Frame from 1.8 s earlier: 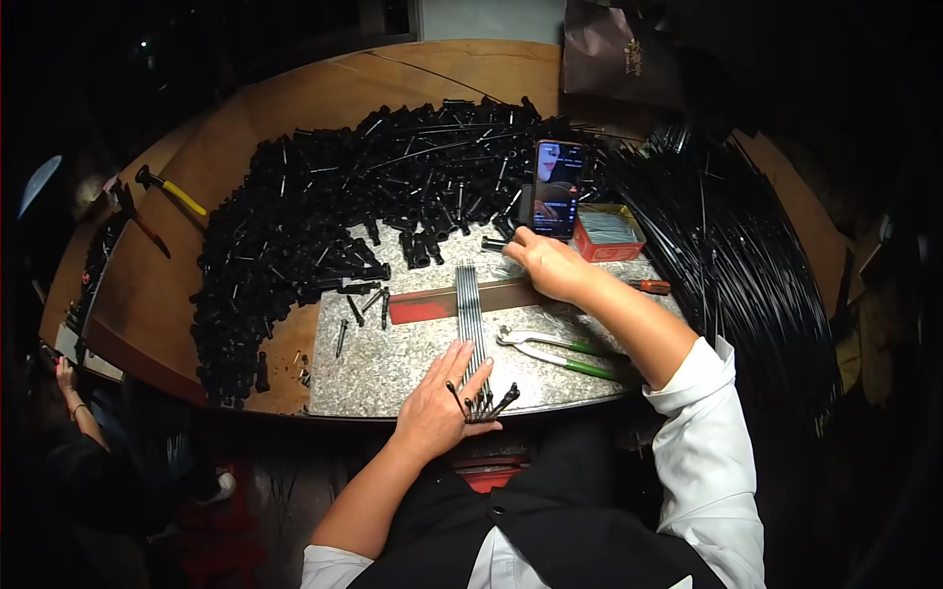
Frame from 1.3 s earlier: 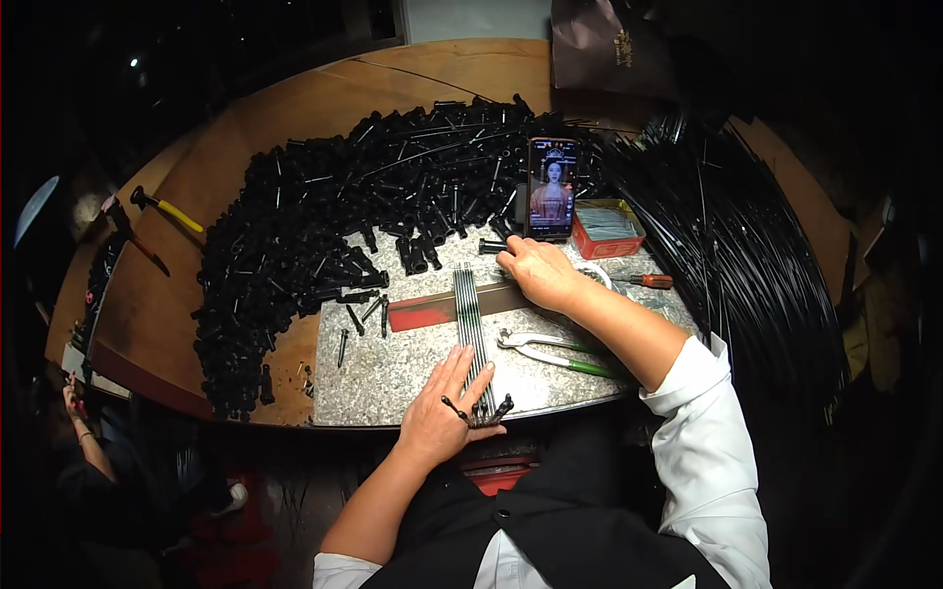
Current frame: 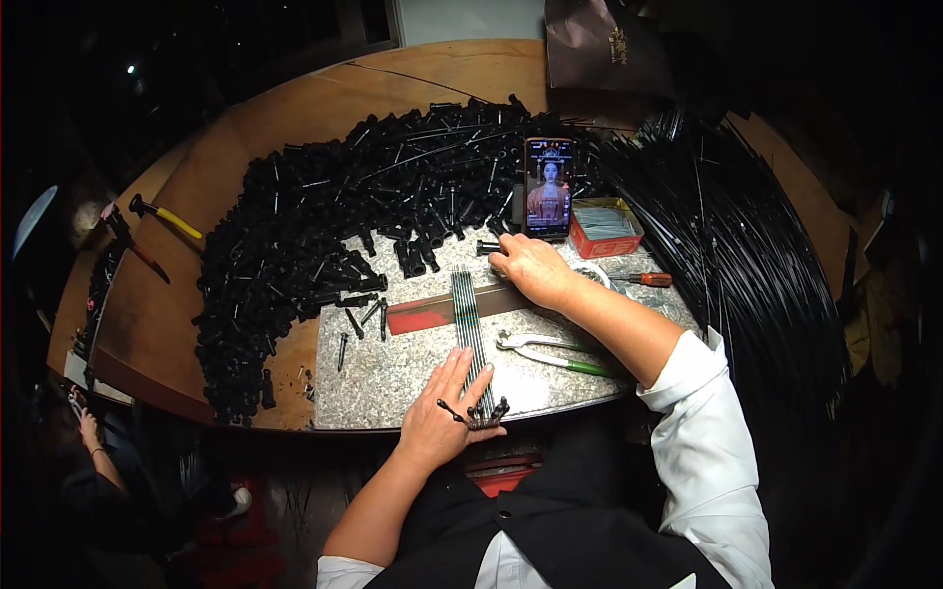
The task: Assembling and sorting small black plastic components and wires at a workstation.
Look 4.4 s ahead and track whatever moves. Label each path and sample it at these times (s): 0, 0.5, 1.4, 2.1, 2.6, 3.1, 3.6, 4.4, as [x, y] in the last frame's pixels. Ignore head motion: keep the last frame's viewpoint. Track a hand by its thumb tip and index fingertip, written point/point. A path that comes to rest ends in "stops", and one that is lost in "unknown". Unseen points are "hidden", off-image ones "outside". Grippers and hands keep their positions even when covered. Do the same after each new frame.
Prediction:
bundle of black umbrella ribs: [471, 358] [470, 358] [470, 358] [473, 357] [473, 379] [470, 384] [472, 398] [472, 399]
thin silver tie wire: hidden hidden hidden hidden [624, 208] [542, 379] [525, 392] [525, 396]
right hand: [507, 269]/[505, 263] [503, 269]/[500, 263] [571, 228]/[564, 222] [618, 218]/[617, 216] [638, 228]/[631, 223] [588, 393]/[560, 368] [588, 398]/[550, 383] [589, 398]/[548, 379]

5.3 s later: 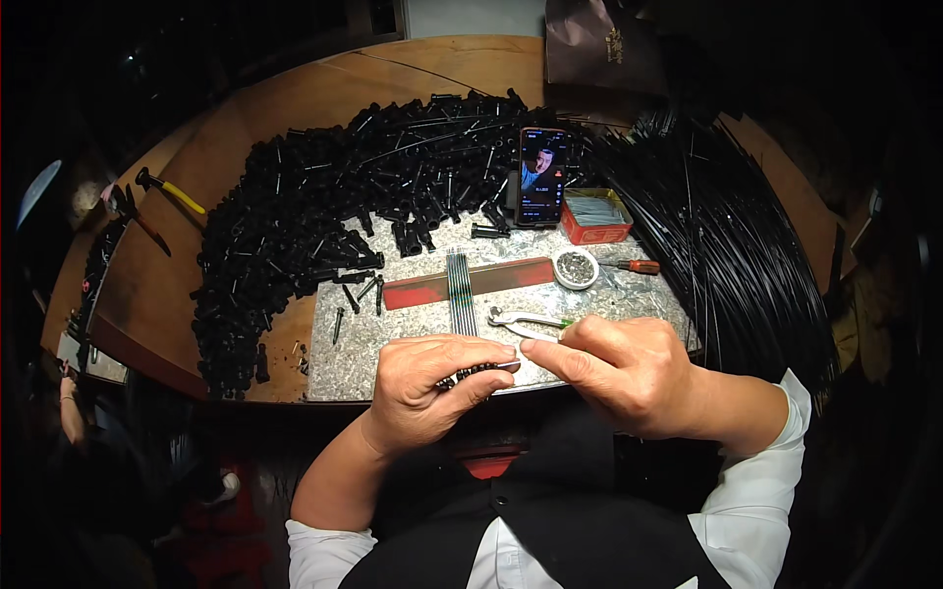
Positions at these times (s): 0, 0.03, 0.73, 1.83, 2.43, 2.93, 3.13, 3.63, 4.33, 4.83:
bundle of black umbrella ribs: [466, 356] [465, 357] [468, 358] [473, 374] [477, 376] [480, 292] [470, 337] [453, 357] [570, 292] [493, 382]
thin silver tie wire: [514, 358] [514, 358] [516, 358] [473, 386] hidden hidden hidden hidden hidden [499, 376]
left hand: [504, 374]/[507, 358] [504, 374]/[507, 358] [509, 379]/[509, 361] [518, 418]/[516, 379] [486, 417]/[489, 365] [498, 375]/[501, 346] [470, 313]/[465, 314] [384, 332]/[407, 335] [520, 455]/[533, 439] [520, 460]/[532, 440]

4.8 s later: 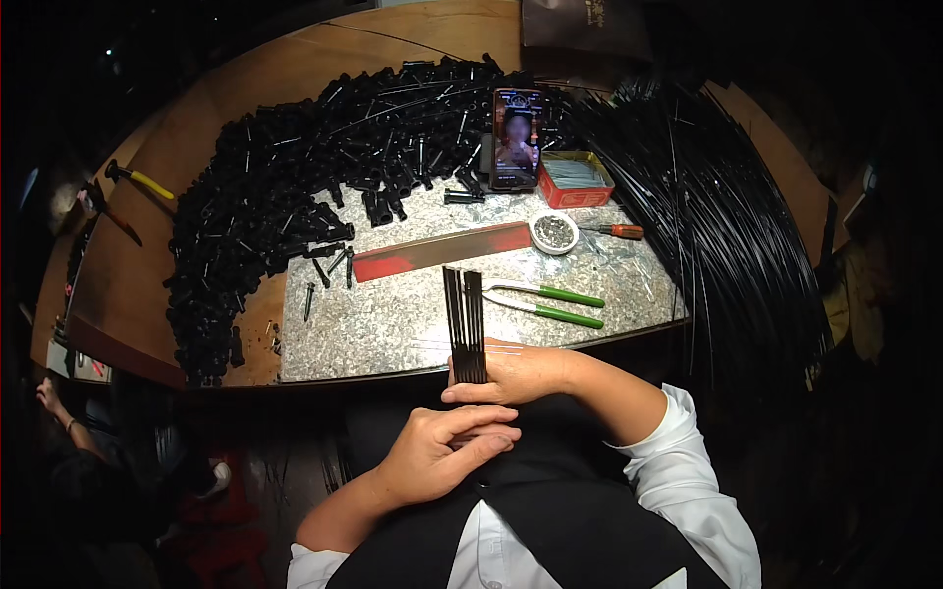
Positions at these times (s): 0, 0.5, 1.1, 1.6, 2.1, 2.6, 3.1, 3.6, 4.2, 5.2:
bundle of black umbrella ribs: [469, 353] [464, 365] [457, 364] [465, 377] [464, 373] [469, 373] [464, 374] [455, 387] stops
slim black plastic umbrella hub: hidden hidden hidden hidden hidden hidden hidden [248, 286] [280, 304] [378, 318]
thin silver tie wire: [474, 348] [468, 378] hidden hidden [456, 323] hidden hidden hidden hidden hidden
left hand: [497, 437]/[510, 415] [453, 360]/[427, 279] [503, 403]/[500, 351] [406, 343]/[385, 310] [438, 332]/[440, 320] [333, 291]/[332, 279] [267, 284]/[251, 271] [247, 287]/[245, 275] [288, 308]/[286, 299] [366, 317]/[369, 290]
right hand: [452, 394]/[469, 390] [450, 424]/[454, 410] [460, 389]/[446, 382] [451, 360]/[452, 367] [455, 363]/[454, 364] [459, 356]/[457, 368] [447, 363]/[447, 371] [442, 364]/[439, 373] [440, 360]/[440, 372] [447, 364]/[444, 374]

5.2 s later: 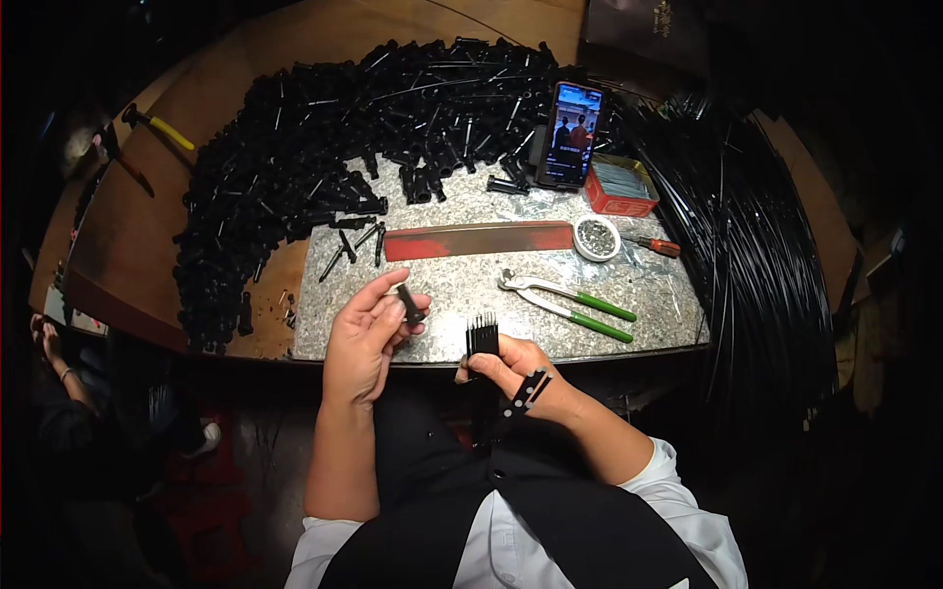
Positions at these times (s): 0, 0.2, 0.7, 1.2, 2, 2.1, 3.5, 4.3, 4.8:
slim black plastic umbrella hub: [410, 305] [424, 307] [443, 308] [434, 307] [444, 305] [445, 306] [452, 317] stops
left hand: [397, 303]/[402, 273] [415, 305]/[422, 277] [433, 307]/[439, 277] [428, 301]/[432, 281] [434, 301]/[442, 276] [438, 302]/[448, 277] [460, 341]/[453, 311] [460, 344]/[464, 318] [445, 329]/[466, 318]

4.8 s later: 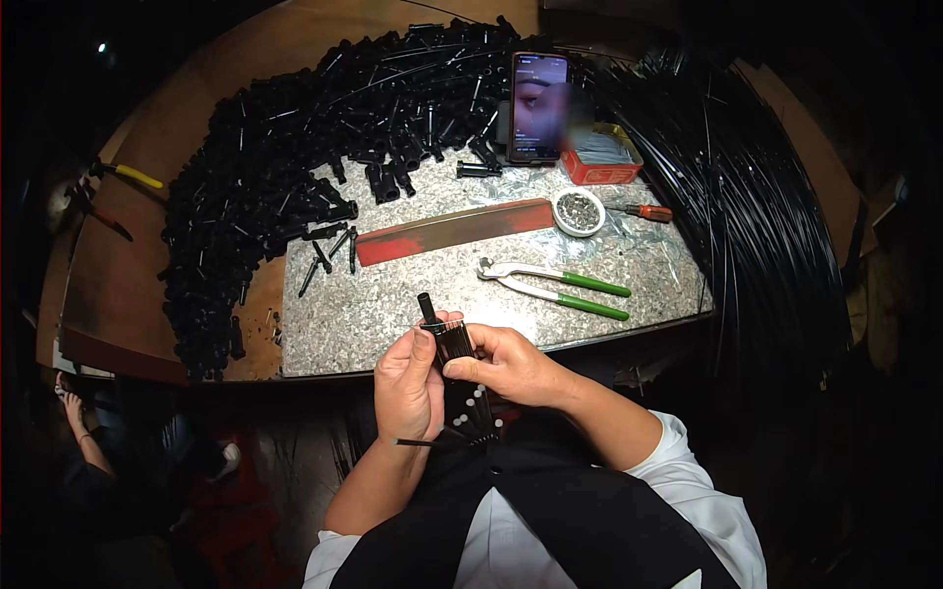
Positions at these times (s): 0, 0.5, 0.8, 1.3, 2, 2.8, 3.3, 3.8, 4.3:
thick black plastic umbrella runner: [477, 171] [477, 171] [477, 171] [477, 171] [477, 171] [477, 171] [471, 167] [428, 181] [438, 275]
left hand: [421, 332]/[444, 317] [405, 332]/[432, 317] [398, 333]/[429, 316] [401, 334]/[435, 317] [406, 336]/[444, 318] [410, 321]/[445, 298] [423, 324]/[459, 304] [424, 324]/[459, 301] [432, 325]/[469, 310]
right hand: [448, 364]/[464, 368] [440, 365]/[458, 370] [440, 365]/[457, 370] [443, 363]/[456, 371] [446, 368]/[450, 374] [471, 372]/[491, 362] [483, 172]/[485, 170] [435, 191]/[438, 168] [453, 285]/[433, 277]

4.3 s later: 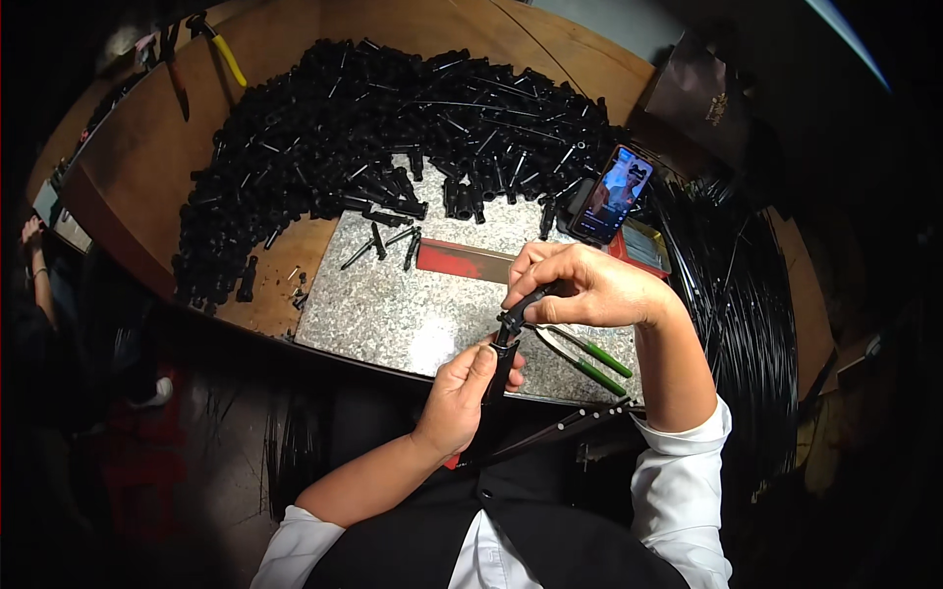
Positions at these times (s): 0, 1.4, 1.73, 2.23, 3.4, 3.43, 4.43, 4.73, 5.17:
bundle of black umbrella ribs: [494, 395] [490, 393] [484, 397] [488, 401] [468, 409] [466, 409] stops
thick black plastic umbrella runner: [525, 308] [500, 310] [496, 312] [495, 315] [449, 311] [446, 311] [443, 328] [436, 327] [433, 335]
left hand: [486, 348]/[516, 345] [481, 349]/[513, 356] [471, 346]/[502, 350] [477, 349]/[508, 345] [448, 349]/[473, 325] [445, 347]/[468, 325] [457, 360]/[482, 339] [450, 360]/[474, 332] [457, 374]/[481, 336]
right hand: [533, 321]/[514, 307] [503, 326]/[492, 292] [496, 351]/[487, 291] [499, 365]/[497, 341] [467, 364]/[465, 383] [467, 365]/[466, 384] [480, 375]/[473, 400] [476, 380]/[472, 396] [473, 387]/[480, 404]

